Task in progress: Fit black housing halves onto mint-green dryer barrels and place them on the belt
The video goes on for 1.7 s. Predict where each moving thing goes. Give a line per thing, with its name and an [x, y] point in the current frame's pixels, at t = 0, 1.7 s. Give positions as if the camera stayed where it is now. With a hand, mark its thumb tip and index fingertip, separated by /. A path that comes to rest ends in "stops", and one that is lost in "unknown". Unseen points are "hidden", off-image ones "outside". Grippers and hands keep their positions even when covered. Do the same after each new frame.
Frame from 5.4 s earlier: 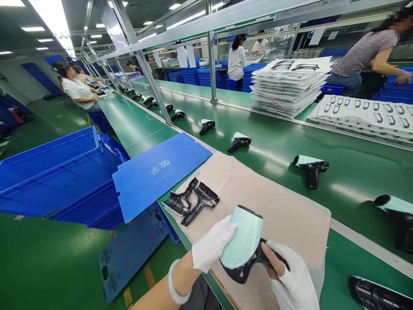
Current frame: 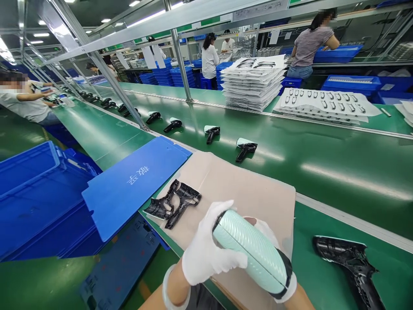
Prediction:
left hand: [243, 258]/[232, 203] [255, 266]/[233, 202]

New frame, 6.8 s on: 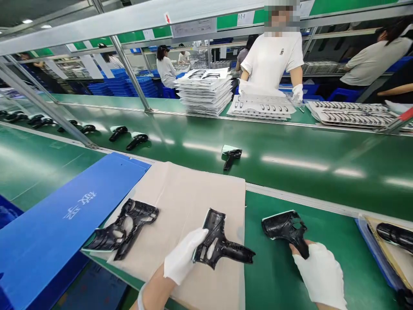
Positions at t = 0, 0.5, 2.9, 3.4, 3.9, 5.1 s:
mint and black housing half: [216, 243] [189, 235] [205, 252] [196, 266] [201, 272] [200, 260]
mint and black housing half: [287, 229] [216, 243] hidden hidden hidden hidden
left hand: [208, 230]/[216, 239] [186, 229]/[210, 226] [194, 279]/[187, 210] [180, 275]/[187, 215] [196, 304]/[193, 214] [190, 268]/[192, 209]
right hand: [294, 243]/[298, 244] [232, 251]/[223, 230] outside/[186, 291] unknown

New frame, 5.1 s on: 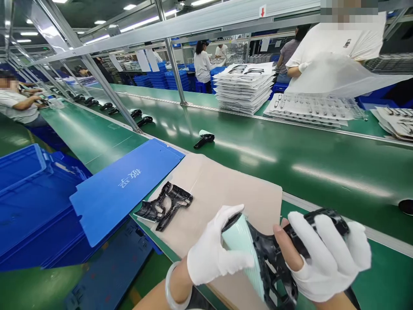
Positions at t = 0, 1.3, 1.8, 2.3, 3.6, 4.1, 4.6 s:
mint and black housing half: [261, 258] hidden hidden hidden [276, 174] stops
mint and black housing half: [152, 208] [152, 208] [152, 207] [133, 214] [214, 241] [239, 235] [228, 239]
mint and black housing half: [177, 201] [177, 201] [177, 201] [185, 194] hidden hidden hidden
left hand: [256, 263]/[243, 207] [167, 204]/[169, 202] [147, 206]/[132, 210] [117, 211]/[129, 207] [207, 214]/[218, 229] [221, 284]/[224, 200] [238, 268]/[226, 210]

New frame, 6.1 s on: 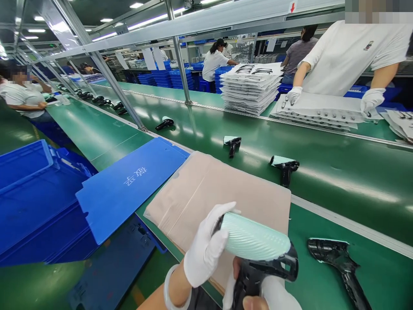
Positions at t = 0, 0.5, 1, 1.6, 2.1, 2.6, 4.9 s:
mint and black housing half: [257, 248] [254, 253] [256, 260] [259, 263] [265, 260] hidden [259, 155]
left hand: [229, 227]/[234, 205] [250, 260]/[237, 208] [260, 276]/[242, 212] [271, 294]/[248, 210] [271, 280]/[250, 208] [222, 194]/[232, 201] unknown

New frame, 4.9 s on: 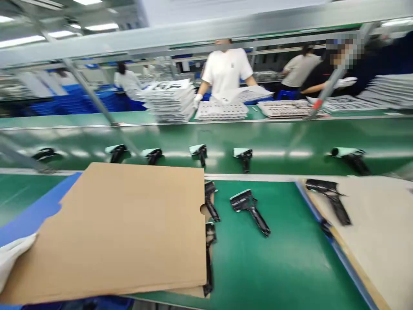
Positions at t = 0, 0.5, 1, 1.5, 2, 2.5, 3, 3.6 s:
brown cardboard sheet: hidden hidden outside [5, 229] stops
mint and black housing half: [210, 196] [210, 196] [210, 196] [215, 194] [214, 203] [203, 209] [182, 220] [179, 225]
mint and black housing half: hidden [188, 205] [188, 205] [189, 205] [159, 202] [155, 209] [161, 207] [177, 199]

